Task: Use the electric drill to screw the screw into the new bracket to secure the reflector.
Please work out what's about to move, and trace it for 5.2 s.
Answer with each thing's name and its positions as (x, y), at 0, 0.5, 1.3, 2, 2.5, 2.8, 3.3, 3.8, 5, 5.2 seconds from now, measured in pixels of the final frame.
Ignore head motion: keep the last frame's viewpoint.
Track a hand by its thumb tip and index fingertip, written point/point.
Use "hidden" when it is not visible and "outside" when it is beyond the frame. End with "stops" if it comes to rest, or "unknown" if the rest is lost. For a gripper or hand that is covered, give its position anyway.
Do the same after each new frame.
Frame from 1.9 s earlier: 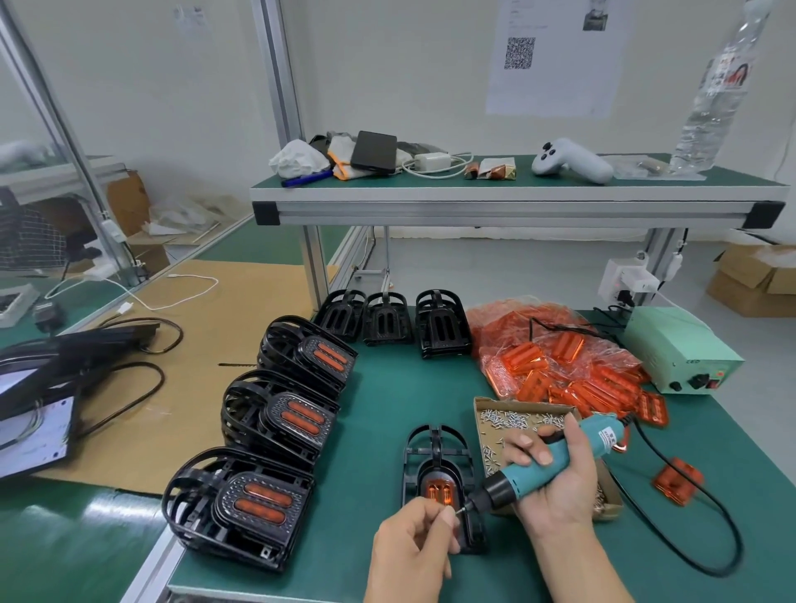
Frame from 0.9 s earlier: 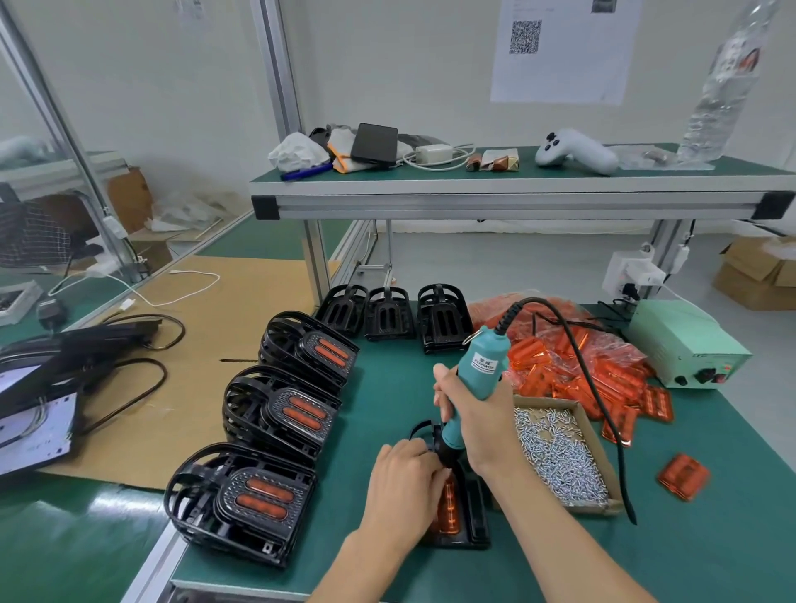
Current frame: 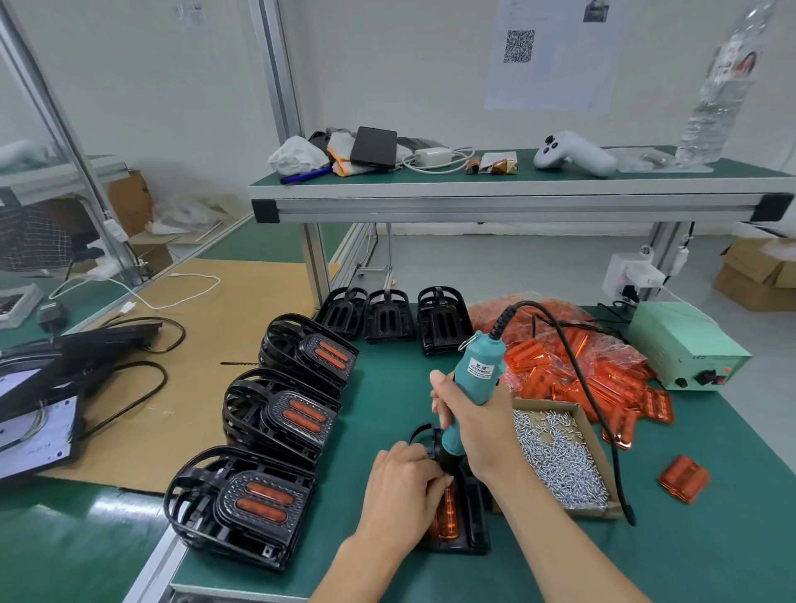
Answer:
teal electric screwdriver: (470, 394) (470, 393) (466, 395) (488, 392) (497, 381) (504, 379) (523, 385) (496, 393) (484, 398) (486, 398)
left hand: (450, 475)/(440, 487) (451, 476)/(443, 485) (446, 477)/(440, 485) (442, 469)/(435, 475) (434, 463)/(423, 467) (430, 458)/(428, 460) (431, 465)/(435, 465) (442, 478)/(441, 475) (449, 477)/(445, 476) (450, 480)/(444, 477)
right hand: (433, 375)/(444, 404) (434, 377)/(445, 408) (429, 372)/(441, 407) (456, 365)/(462, 391) (459, 356)/(466, 382) (470, 347)/(477, 374) (499, 345)/(498, 368) (463, 365)/(464, 393) (451, 372)/(458, 401) (451, 373)/(459, 400)

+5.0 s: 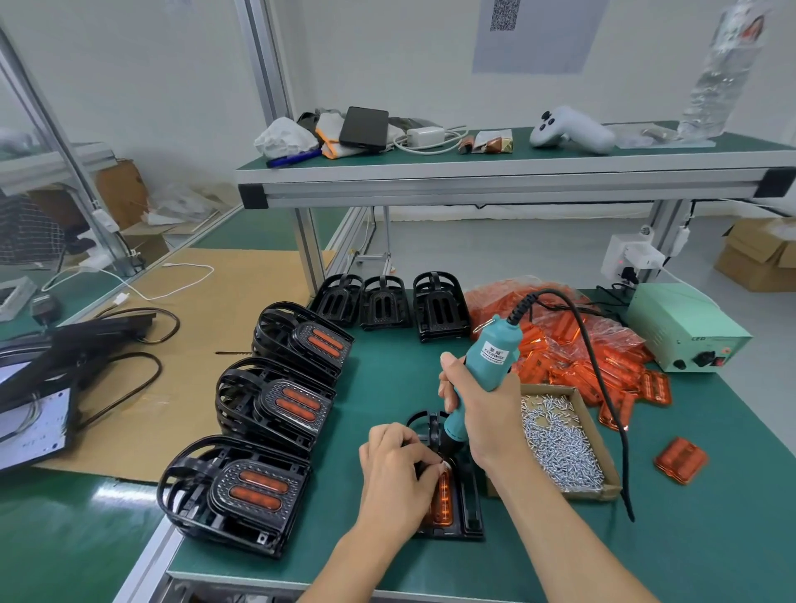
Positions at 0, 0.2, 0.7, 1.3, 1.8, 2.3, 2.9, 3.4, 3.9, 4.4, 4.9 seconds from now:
teal electric screwdriver: (478, 383) (479, 383) (481, 383) (484, 386) (472, 383) (442, 386) (440, 389) (505, 361) (577, 448) stops
black plastic bracket: (442, 477) (441, 477) (441, 477) (442, 478) (441, 476) (439, 480) (439, 481) (439, 477) (440, 457) stops
left hand: (444, 462)/(440, 461) (445, 465)/(439, 462) (448, 464)/(440, 461) (439, 465)/(436, 462) (441, 466)/(436, 459) (447, 551)/(442, 519) (443, 544)/(440, 518) (451, 542)/(442, 517) (469, 474)/(469, 469) (493, 457)/(496, 432) (509, 454)/(512, 455)
right hand: (444, 358)/(452, 386) (443, 359)/(452, 385) (446, 360)/(452, 387) (447, 360)/(455, 387) (437, 361)/(446, 391) (403, 371)/(425, 407) (399, 385)/(420, 412) (472, 333)/(477, 355) (588, 396)/(575, 418) (576, 399)/(567, 421) (575, 399)/(566, 424)

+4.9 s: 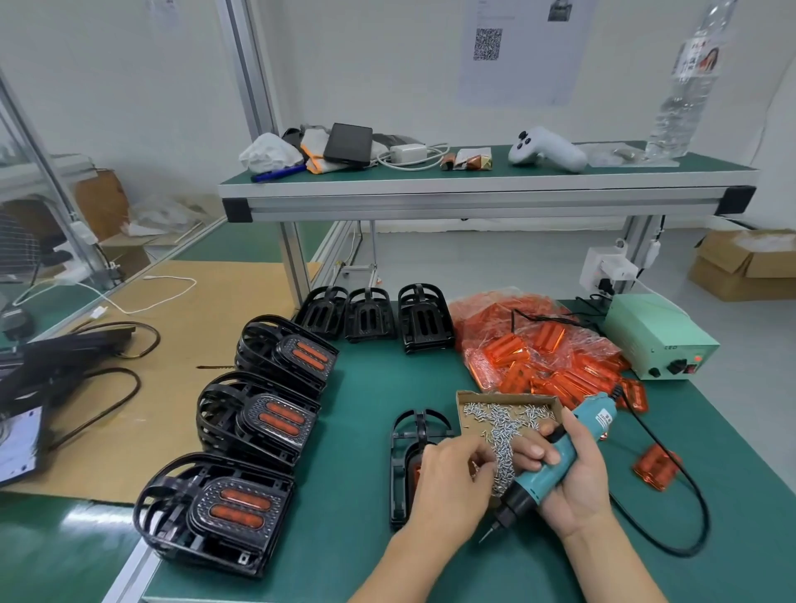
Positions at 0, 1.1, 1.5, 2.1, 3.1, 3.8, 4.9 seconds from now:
teal electric screwdriver: (556, 458) (548, 457) (528, 420) (467, 406) (438, 419) (434, 421) (553, 458)
black plastic bracket: (420, 469) (420, 469) (420, 469) (426, 470) (426, 471) (428, 473) (374, 455)
left hand: (492, 464)/(495, 465) (447, 510)/(453, 531) (443, 514)/(444, 509) (442, 509)/(437, 505) (433, 515)/(428, 507) (433, 517)/(427, 512) (389, 477)/(354, 464)
right hand: (554, 408)/(547, 433) (556, 406)/(544, 428) (503, 380)/(502, 407) (426, 390)/(440, 424) (394, 407)/(416, 441) (393, 419)/(403, 432) (567, 408)/(551, 430)

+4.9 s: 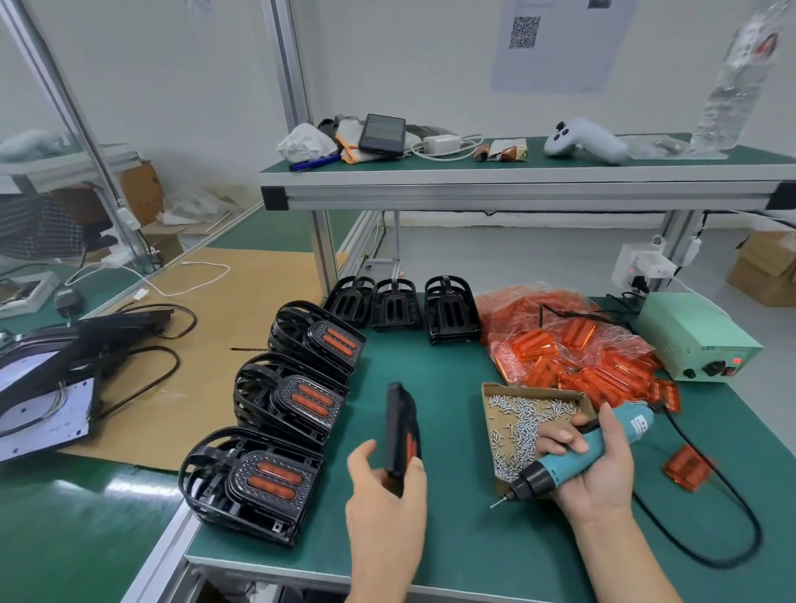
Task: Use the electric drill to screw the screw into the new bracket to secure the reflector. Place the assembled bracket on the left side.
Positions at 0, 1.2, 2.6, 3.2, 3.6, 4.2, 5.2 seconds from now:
black plastic bracket: (402, 438) (221, 467) (255, 471) (253, 465) stops
black plastic bracket: (451, 305) (451, 305) (451, 305) (451, 305) (451, 305) (450, 304) (435, 471)
left hand: (416, 460)/(383, 445) (222, 511)/(129, 475) (254, 505)/(166, 488) (405, 374)/(397, 356) (462, 348)/(462, 315) (467, 330)/(463, 304) (404, 498)/(409, 496)

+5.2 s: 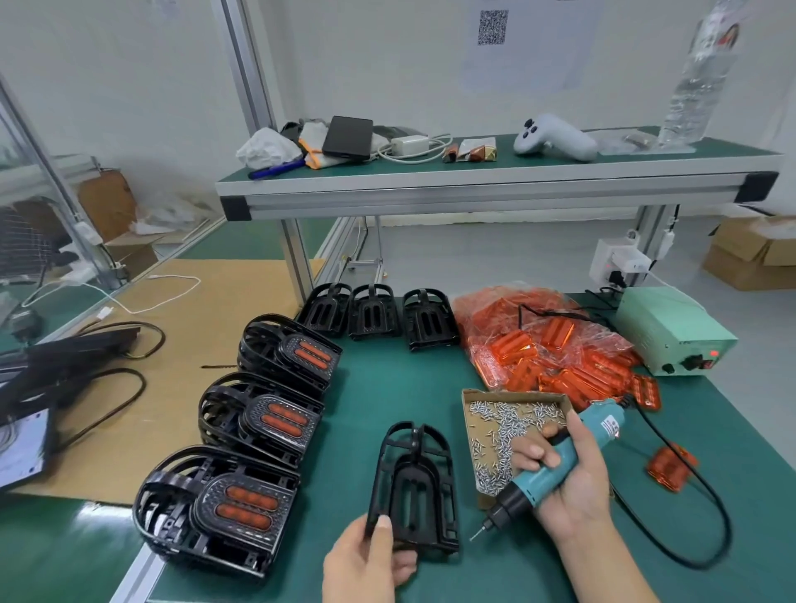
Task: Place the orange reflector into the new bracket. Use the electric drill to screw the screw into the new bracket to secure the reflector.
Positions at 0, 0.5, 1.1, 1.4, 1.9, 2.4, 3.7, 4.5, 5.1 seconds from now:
black plastic bracket: (414, 489) (418, 489) (417, 478) (417, 478) (417, 478) (417, 478) (432, 490) stops
orange reflector: hidden hidden hidden hidden (412, 435) (416, 501) (431, 513) hidden hidden
left hand: (383, 520)/(388, 518) (406, 523)/(380, 494) (573, 373)/(554, 374) (570, 375)/(563, 370) (412, 454)/(414, 443) (414, 531)/(422, 517) (435, 565)/(436, 539) (465, 464)/(463, 468) (489, 457)/(492, 455)

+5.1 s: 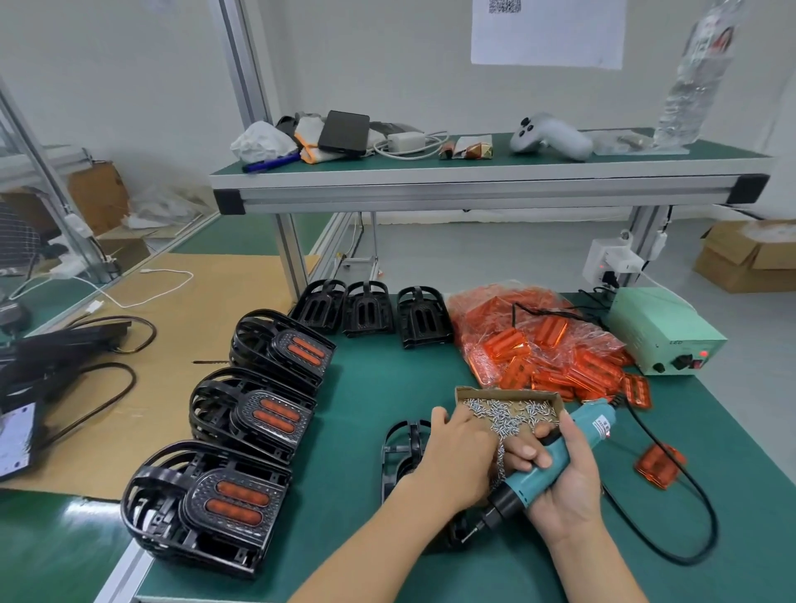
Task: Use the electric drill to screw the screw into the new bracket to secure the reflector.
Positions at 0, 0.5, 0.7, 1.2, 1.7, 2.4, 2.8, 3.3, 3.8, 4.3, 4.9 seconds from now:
teal electric screwdriver: (550, 461) (550, 463) (549, 461) (547, 437) (525, 427) (517, 390) (517, 392) (521, 394) (496, 389) (457, 389) (449, 390)
small silver screw: hidden hidden hidden hidden (419, 484) (415, 455) (416, 458) (416, 457) hidden hidden hidden
left hand: (481, 453)/(484, 452) (486, 452)/(473, 460) (459, 484)/(450, 486) (418, 484)/(423, 515) (411, 468)/(420, 506) (409, 455)/(416, 473) (408, 463)/(415, 466) (407, 459)/(415, 467) (429, 473)/(427, 470) (425, 474)/(424, 477) (426, 475)/(422, 477)
right hand: (554, 409)/(542, 433) (555, 411)/(544, 435) (556, 412)/(544, 434) (560, 387)/(543, 408) (536, 375)/(519, 399) (506, 343)/(499, 372) (507, 344)/(498, 371) (517, 344)/(507, 370) (465, 355)/(470, 376) (420, 366)/(430, 396) (410, 370)/(423, 403)

